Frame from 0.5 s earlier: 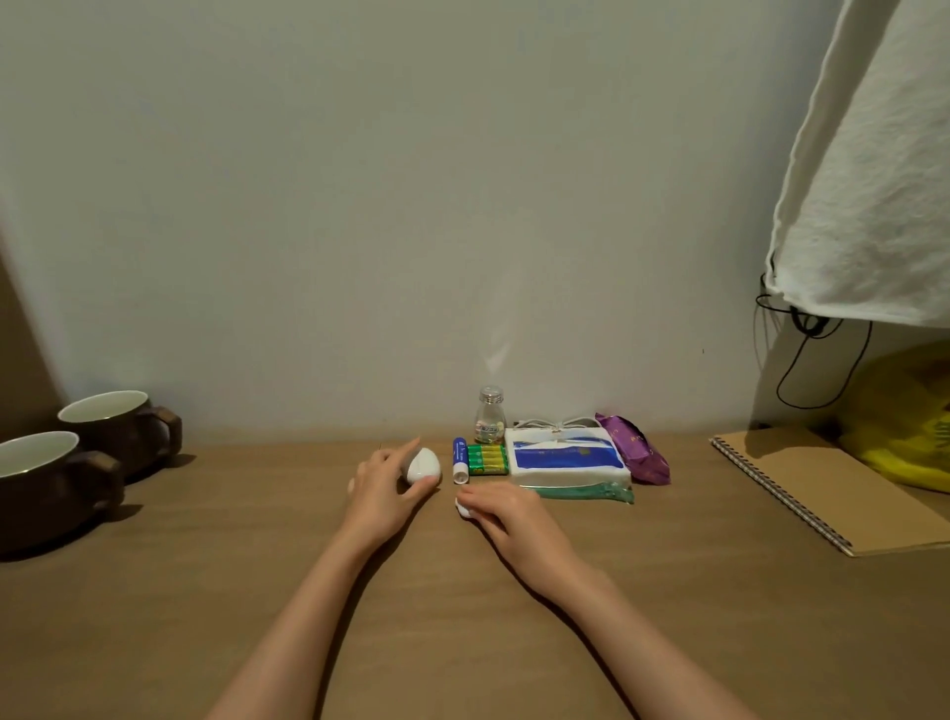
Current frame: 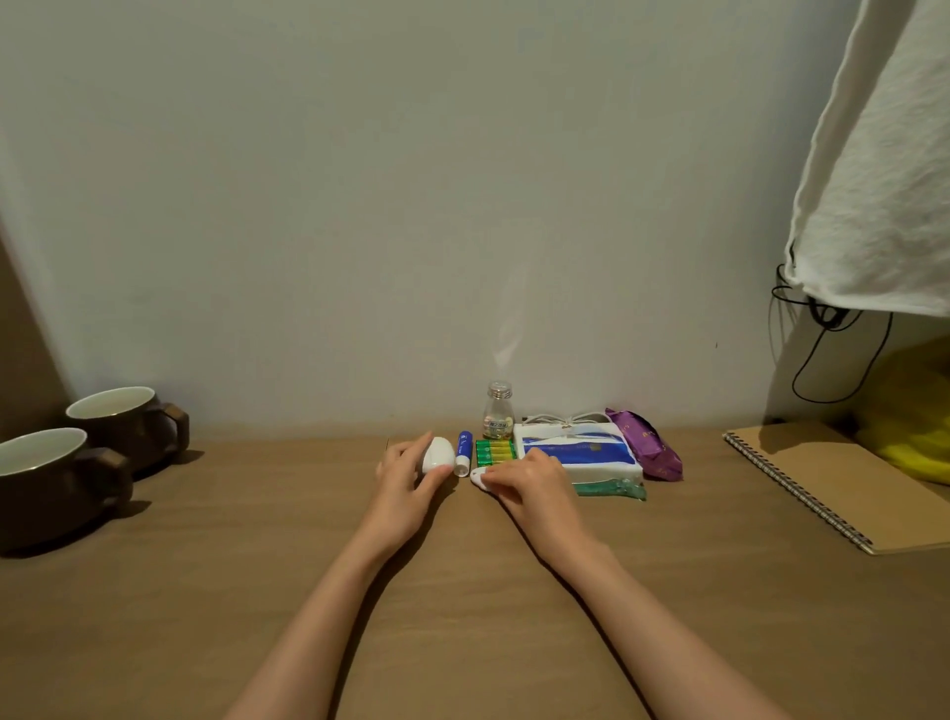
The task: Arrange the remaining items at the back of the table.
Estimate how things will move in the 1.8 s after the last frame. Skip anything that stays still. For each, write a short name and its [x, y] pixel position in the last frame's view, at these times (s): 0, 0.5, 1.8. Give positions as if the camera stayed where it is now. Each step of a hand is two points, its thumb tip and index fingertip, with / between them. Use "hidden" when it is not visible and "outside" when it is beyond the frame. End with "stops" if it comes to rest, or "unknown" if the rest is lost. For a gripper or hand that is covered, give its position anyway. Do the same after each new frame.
white oval case: [438, 456] [495, 438] [496, 441]
left hand: [446, 461]/[433, 430] [503, 447]/[488, 414] [538, 485]/[488, 423]
right hand: [483, 481]/[475, 478] [561, 450]/[548, 435] [619, 432]/[643, 415]

